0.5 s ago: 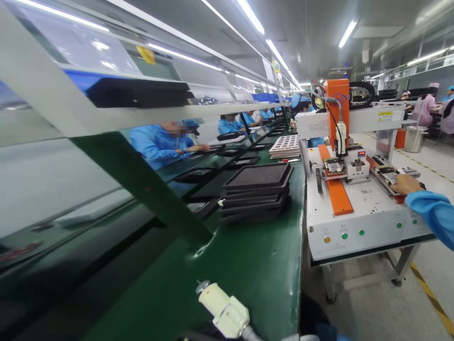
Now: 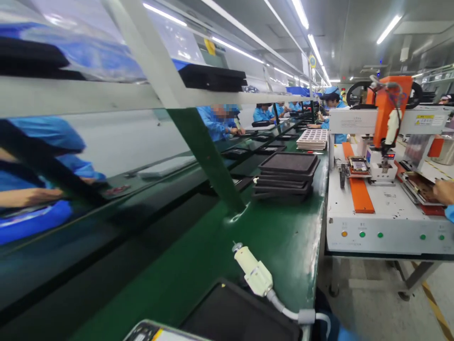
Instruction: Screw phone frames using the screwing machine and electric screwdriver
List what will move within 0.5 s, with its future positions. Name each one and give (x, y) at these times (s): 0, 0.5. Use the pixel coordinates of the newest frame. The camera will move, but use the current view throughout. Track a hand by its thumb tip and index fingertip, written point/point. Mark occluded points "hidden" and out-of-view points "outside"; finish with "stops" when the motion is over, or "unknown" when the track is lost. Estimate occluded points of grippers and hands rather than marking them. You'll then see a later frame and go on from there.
phone frame with white battery label: (424, 188) (293, 298)
right hand: (434, 184)/(438, 191) (306, 317)/(277, 331)

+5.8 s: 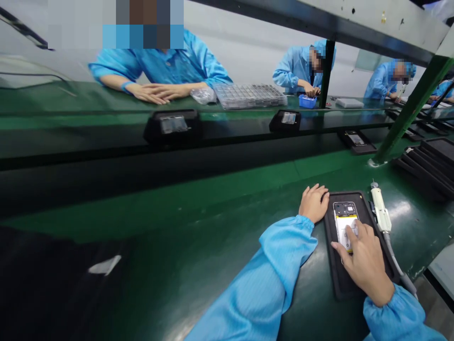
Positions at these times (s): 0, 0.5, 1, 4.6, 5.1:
right hand: (337, 241)/(345, 228) (357, 231)/(355, 222) (352, 235)/(352, 226) unknown

